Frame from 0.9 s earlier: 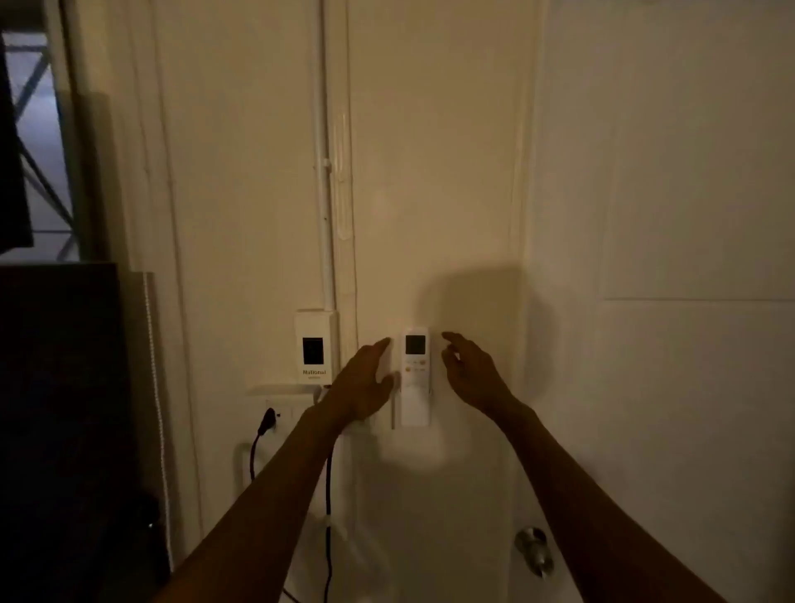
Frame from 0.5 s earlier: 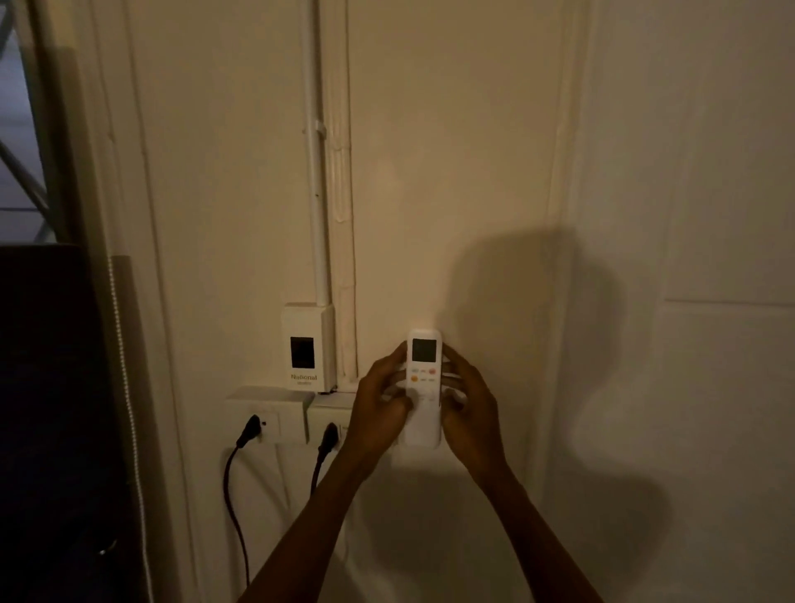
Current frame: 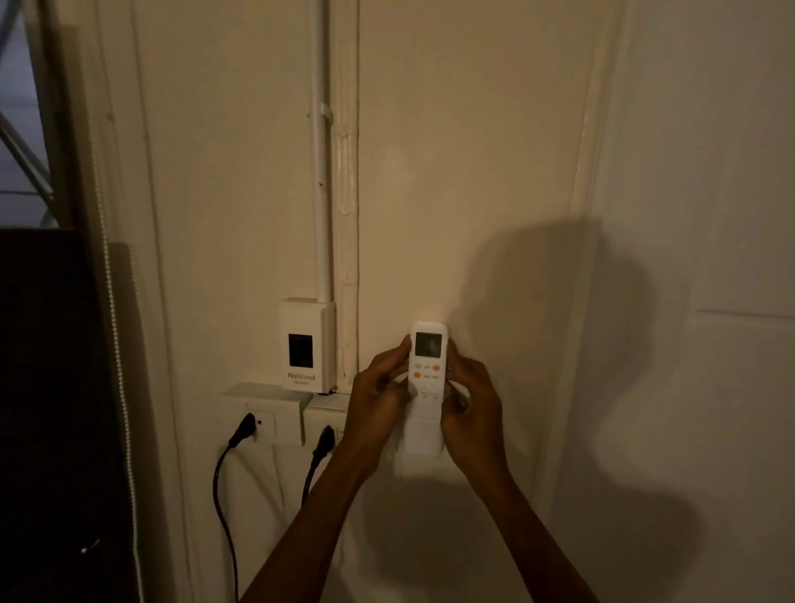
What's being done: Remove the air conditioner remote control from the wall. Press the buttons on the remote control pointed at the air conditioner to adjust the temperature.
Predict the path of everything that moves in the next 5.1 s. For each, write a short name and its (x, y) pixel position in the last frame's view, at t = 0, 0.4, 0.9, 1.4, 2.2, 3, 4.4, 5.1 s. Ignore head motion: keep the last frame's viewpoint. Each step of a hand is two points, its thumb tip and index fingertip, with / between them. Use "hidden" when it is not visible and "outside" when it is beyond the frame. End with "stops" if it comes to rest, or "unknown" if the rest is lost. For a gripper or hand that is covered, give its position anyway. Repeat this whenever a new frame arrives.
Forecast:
white AUX air conditioner remote: (426, 387) (416, 316) (303, 337) hidden hidden hidden hidden hidden
left hand: (414, 378)/(414, 338) (408, 322)/(392, 263) (283, 340)/(269, 237) unknown
right hand: (436, 388)/(443, 353) (426, 305)/(435, 276) (329, 329)/(351, 254) unknown

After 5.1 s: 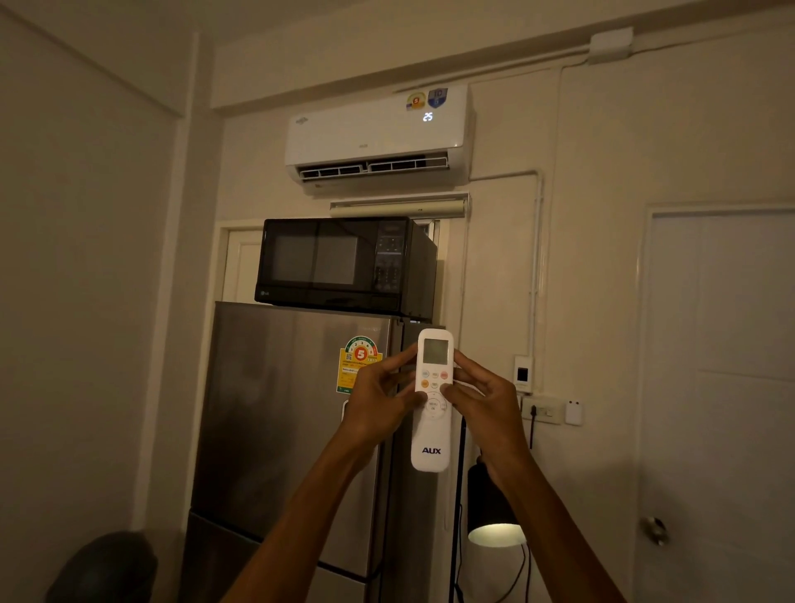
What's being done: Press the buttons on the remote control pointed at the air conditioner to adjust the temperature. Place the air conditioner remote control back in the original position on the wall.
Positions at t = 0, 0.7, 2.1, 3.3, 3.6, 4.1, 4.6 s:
white AUX air conditioner remote: (432, 400) (432, 400) (451, 401) (553, 379) (570, 381) (580, 371) (581, 372)
left hand: (425, 392)/(417, 347) (424, 395)/(419, 344) (441, 403)/(440, 348) (544, 379)/(546, 339) (565, 380)/(559, 346) (576, 374)/(573, 345) (580, 374)/(573, 352)
right hand: (443, 387)/(453, 350) (436, 402)/(452, 349) (453, 404)/(466, 351) (551, 380)/(561, 342) (570, 383)/(579, 351) (581, 373)/(589, 351) (582, 374)/(588, 356)

